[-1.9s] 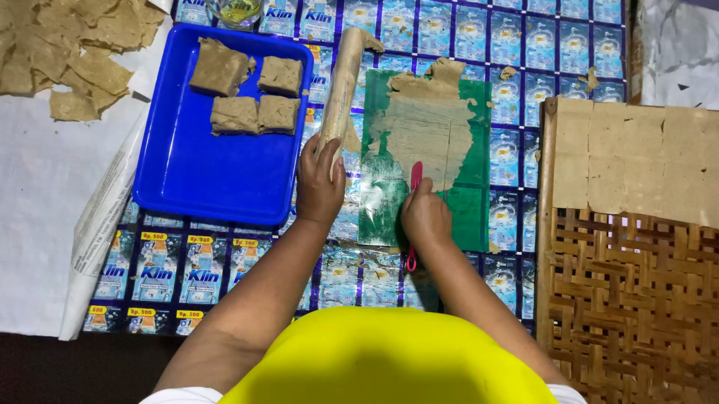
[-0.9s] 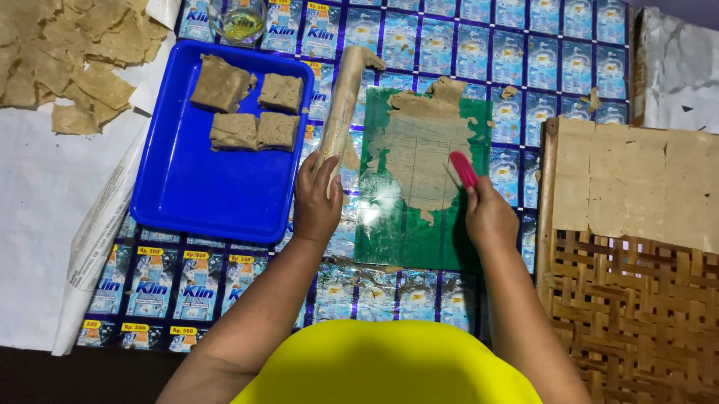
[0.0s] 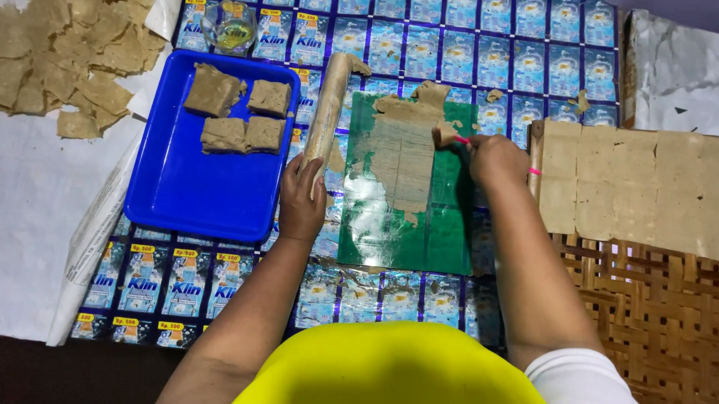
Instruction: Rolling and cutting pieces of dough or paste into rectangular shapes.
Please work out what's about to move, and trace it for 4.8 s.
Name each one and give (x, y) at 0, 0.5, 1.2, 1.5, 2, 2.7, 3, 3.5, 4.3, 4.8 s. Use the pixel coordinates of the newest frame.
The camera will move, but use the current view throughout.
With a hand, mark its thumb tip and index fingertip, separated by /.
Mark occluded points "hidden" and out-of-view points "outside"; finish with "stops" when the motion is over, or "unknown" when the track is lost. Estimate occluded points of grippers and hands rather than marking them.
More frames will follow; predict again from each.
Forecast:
pink plastic spatula: (490, 153) (485, 163) (460, 135) (467, 152) (434, 145) (451, 181) (439, 189) (460, 155) (471, 154) (471, 154)
thin rectangular dough piece: (415, 174) (415, 174) (415, 174) (415, 174) (415, 174) (413, 174) (423, 163) (403, 173) (407, 201) (445, 244)
left hand: (320, 178)/(322, 160) (320, 178)/(322, 160) (319, 177)/(322, 159) (322, 181)/(329, 167) (318, 180)/(326, 165) (373, 172)/(377, 162) (370, 155)/(398, 169) (363, 153)/(388, 166) (393, 203)/(407, 186) (420, 229)/(428, 221)
right hand: (473, 149)/(468, 145) (477, 162)/(480, 161) (455, 135)/(456, 132) (462, 147)/(466, 155) (431, 133)/(434, 152) (446, 171)/(448, 182) (439, 192)/(439, 191) (453, 161)/(474, 134) (448, 187)/(429, 180) (503, 231)/(467, 229)

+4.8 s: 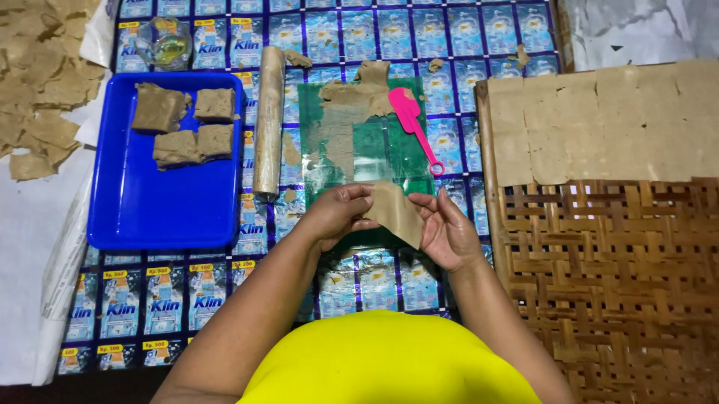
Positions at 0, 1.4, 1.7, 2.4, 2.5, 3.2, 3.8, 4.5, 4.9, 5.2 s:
pink plastic spatula: (416, 129) (416, 129) (416, 129) (415, 128) (420, 139) (363, 119) (427, 90) (395, 47) stops
thin rectangular dough piece: (394, 212) (523, 206) (510, 209) stops
left hand: (369, 202)/(377, 194) (405, 222)/(424, 215) (404, 217)/(422, 212) (332, 205)/(324, 179) (332, 205)/(324, 177) (328, 198)/(319, 170) (329, 100)/(317, 67) (334, 97)/(331, 82) (330, 99)/(331, 73) (359, 127)/(356, 97)
right hand: (445, 191)/(413, 196) (546, 223)/(553, 208) (542, 222)/(560, 210) (426, 146)/(412, 121) (429, 153)/(415, 126) (370, 130)/(359, 124) (434, 106)/(442, 90) (372, 90)/(375, 74) (363, 105)/(377, 71) (363, 121)/(358, 94)

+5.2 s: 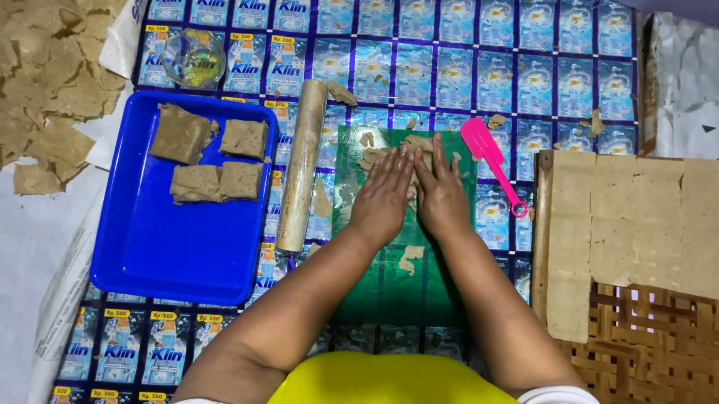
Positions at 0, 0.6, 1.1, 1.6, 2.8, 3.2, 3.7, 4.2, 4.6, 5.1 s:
wooden rolling pin: (302, 166) (324, 159) (393, 164) (390, 160) (396, 156) (391, 185) (392, 157) (393, 170) (395, 181) (401, 169)
left hand: (411, 191)/(413, 157) (324, 203)/(290, 165) (386, 183)/(390, 149) (371, 128)/(359, 90) (367, 132)/(358, 96) (369, 194)/(361, 159) (369, 127)/(359, 97) (366, 152)/(358, 121) (373, 177)/(365, 146) (384, 180)/(369, 142)
right hand: (417, 182)/(415, 153) (423, 188)/(418, 166) (431, 135)/(445, 144) (441, 135)/(445, 132) (433, 137)/(454, 111) (429, 207)/(453, 171) (428, 133)/(451, 108) (423, 154)/(442, 127) (426, 180)/(453, 148) (485, 148)/(490, 124)

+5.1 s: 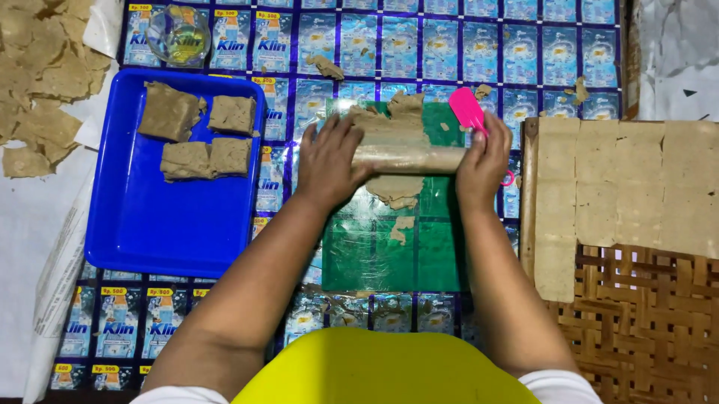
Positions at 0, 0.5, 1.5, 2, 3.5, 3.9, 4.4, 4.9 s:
wooden rolling pin: (395, 158) (386, 218) (387, 204) (390, 150) (393, 184) (391, 206) (392, 236) (395, 169)
ragged sheet of tan dough: (397, 150) (397, 150) (397, 150) (394, 150) (395, 155) (396, 165) (396, 168) (396, 154)
left hand: (378, 169)/(362, 132) (358, 232)/(349, 203) (363, 220)/(353, 188) (363, 118)/(346, 92) (364, 156)/(356, 127) (363, 190)/(356, 160) (361, 262)/(355, 226) (370, 131)/(356, 100)
right hand: (480, 136)/(484, 111) (435, 165)/(446, 157) (412, 155)/(416, 162) (429, 124)/(440, 101) (433, 157)/(446, 126) (424, 190)/(450, 160) (419, 263)/(449, 228) (427, 139)/(442, 108)

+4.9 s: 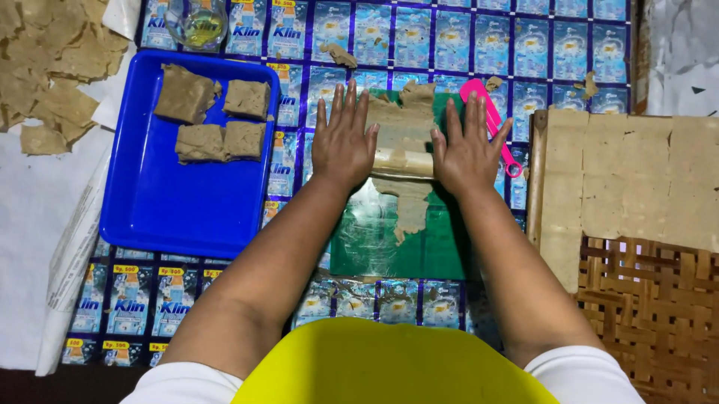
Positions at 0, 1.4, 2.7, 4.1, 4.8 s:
wooden rolling pin: (402, 163) (396, 198) (392, 215) (379, 205) (301, 140)
ragged sheet of tan dough: (404, 148) (401, 152) (395, 167) stops
left hand: (378, 124)/(364, 92) (370, 209)/(363, 174) (347, 219)/(360, 199) (359, 221)/(351, 196) (315, 196)/(320, 177)
right hand: (435, 133)/(451, 102) (420, 212)/(450, 176) (434, 236)/(430, 199) (449, 171)/(453, 158) (491, 135)/(492, 129)

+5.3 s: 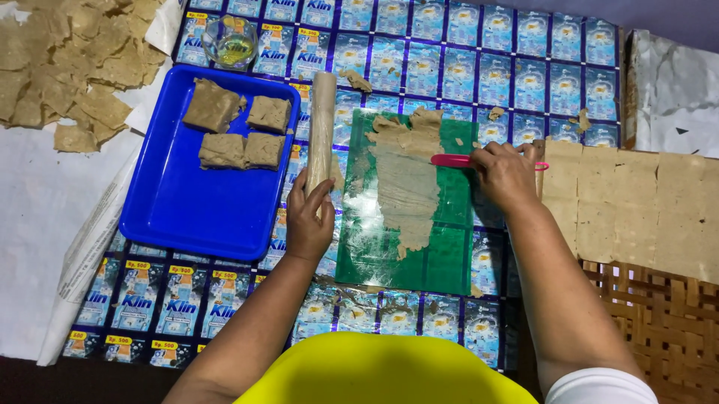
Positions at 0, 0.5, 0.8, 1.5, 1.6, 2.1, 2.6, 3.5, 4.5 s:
pink plastic spatula: (489, 163) (456, 159) (430, 155) (488, 224) (485, 228) (452, 226) (450, 240) (383, 274) (430, 263)
left hand: (327, 198)/(334, 179) (327, 198)/(335, 179) (327, 198)/(335, 180) (327, 198)/(334, 181) (326, 199)/(334, 180) (325, 200)/(333, 183) (325, 199)/(332, 182) (363, 221)/(357, 206) (353, 214)/(356, 203)
right hand: (478, 166)/(478, 169) (447, 163)/(448, 165) (420, 160)/(421, 162) (477, 226)/(477, 224) (474, 228)/(474, 229) (444, 224)/(445, 226) (448, 229)/(455, 232) (389, 279)/(386, 251) (430, 263)/(437, 259)

